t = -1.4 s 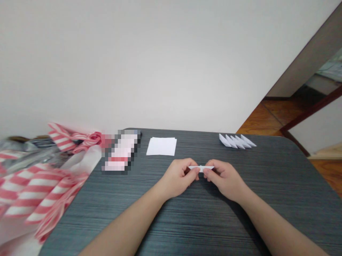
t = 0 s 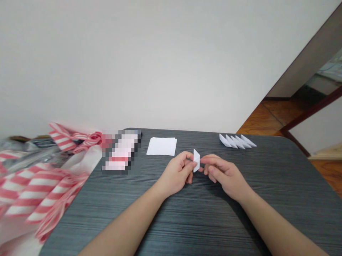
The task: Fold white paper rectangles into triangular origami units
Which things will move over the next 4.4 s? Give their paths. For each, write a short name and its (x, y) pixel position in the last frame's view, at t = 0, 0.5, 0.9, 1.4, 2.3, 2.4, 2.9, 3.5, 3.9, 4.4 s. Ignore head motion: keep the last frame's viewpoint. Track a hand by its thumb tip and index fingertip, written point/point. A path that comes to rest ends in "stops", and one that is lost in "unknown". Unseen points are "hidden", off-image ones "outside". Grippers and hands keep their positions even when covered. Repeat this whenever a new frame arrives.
left hand: (197, 163)/(195, 163) (197, 163)/(195, 163) (197, 163)/(194, 163) (196, 162)/(194, 163) (197, 164)/(199, 163) (198, 164)/(199, 163) (197, 163)/(201, 166) (200, 167)/(202, 167) (200, 167)/(202, 167) (200, 167)/(202, 170)
right hand: (208, 168)/(200, 163) (208, 169)/(200, 165) (207, 169)/(199, 164) (208, 168)/(201, 164) (205, 171)/(198, 166) (205, 172)/(198, 166) (205, 169)/(198, 168) (205, 168)/(197, 168) (204, 170)/(197, 171) (202, 172)/(201, 173)

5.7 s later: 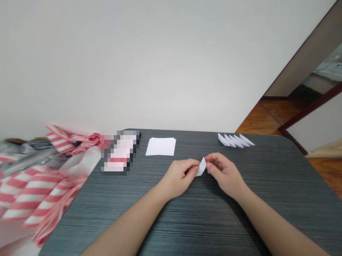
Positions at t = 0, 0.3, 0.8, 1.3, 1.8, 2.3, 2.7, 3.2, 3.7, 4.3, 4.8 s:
white folded paper unit: (201, 167) (205, 159) (202, 159) (201, 159) (201, 161) (202, 161) (202, 160) (201, 161) (201, 162) (204, 166) (204, 166)
left hand: (198, 168)/(203, 172) (197, 164)/(199, 161) (192, 157)/(193, 158) (191, 160)/(195, 164) (194, 162)/(197, 165) (194, 161)/(196, 164) (194, 161)/(196, 164) (194, 162)/(196, 160) (196, 163)/(199, 162) (199, 167)/(204, 167) (197, 167)/(204, 170)
right hand: (206, 165)/(205, 164) (213, 158)/(212, 159) (211, 161)/(210, 162) (211, 162)/(209, 164) (209, 163)/(206, 164) (209, 162)/(207, 165) (209, 161)/(208, 161) (210, 162)/(208, 161) (209, 164)/(206, 166) stops

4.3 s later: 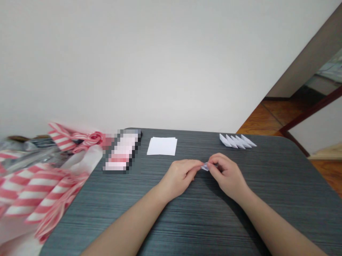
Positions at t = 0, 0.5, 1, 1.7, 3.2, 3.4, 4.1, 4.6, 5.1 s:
white folded paper unit: (205, 166) (205, 166) (205, 162) (204, 161) (220, 142) (218, 142) (219, 141) (216, 143) (216, 143)
left hand: (199, 167)/(205, 167) (198, 168)/(204, 170) (195, 163)/(199, 166) (193, 159)/(196, 157) (192, 161)/(194, 164) stops
right hand: (209, 165)/(208, 169) (208, 164)/(208, 168) (213, 160)/(210, 161) (215, 160)/(210, 162) (225, 149)/(224, 152) (223, 148)/(222, 151) (222, 147)/(222, 147) (227, 150)/(228, 148) (228, 148)/(228, 148)

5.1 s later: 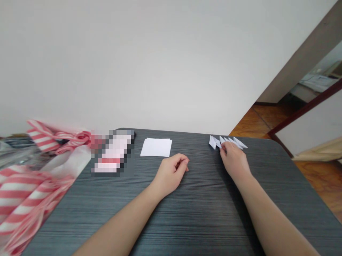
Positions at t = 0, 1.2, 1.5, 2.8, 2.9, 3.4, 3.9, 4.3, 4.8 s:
right hand: (222, 149)/(221, 149) (223, 148)/(222, 147) (224, 147)/(223, 147) (216, 148)/(215, 151) (215, 149)/(215, 151) (215, 149)/(214, 151) (216, 149)/(216, 153) (216, 148)/(215, 151) (215, 148)/(215, 150)

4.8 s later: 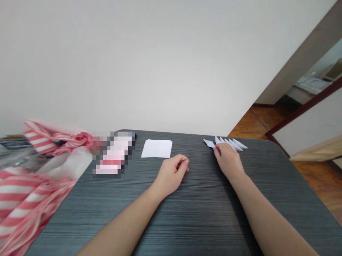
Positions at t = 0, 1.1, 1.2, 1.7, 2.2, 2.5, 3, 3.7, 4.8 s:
white folded paper unit: (210, 144) (213, 143) (212, 142) (211, 144) (212, 143) (212, 143) (211, 142) (191, 159) (189, 159)
right hand: (215, 148)/(215, 151) (216, 147)/(216, 150) (216, 147)/(216, 150) (213, 149)/(214, 147) (215, 148)/(215, 148) (215, 148)/(216, 150) (214, 147)/(213, 149) (197, 161)/(199, 165) (194, 166)/(189, 159)

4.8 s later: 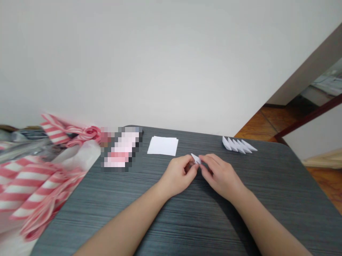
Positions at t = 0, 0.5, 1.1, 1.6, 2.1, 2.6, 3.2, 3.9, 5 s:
white folded paper unit: (197, 159) (196, 159) (196, 160) (196, 160) (197, 158) (203, 153) (221, 143) stops
left hand: (197, 166)/(195, 171) (196, 166)/(195, 169) (195, 165)/(195, 168) (195, 165)/(196, 168) (195, 162)/(199, 165) (197, 162)/(200, 160) (195, 163)/(199, 161) (196, 163)/(200, 161) (176, 151)/(171, 146)
right hand: (203, 167)/(197, 159) (201, 166)/(197, 160) (202, 166)/(197, 160) (202, 166)/(197, 161) (207, 164)/(203, 165) (214, 159)/(213, 165) (224, 149)/(227, 153) (224, 148)/(226, 153) (208, 166)/(214, 171)

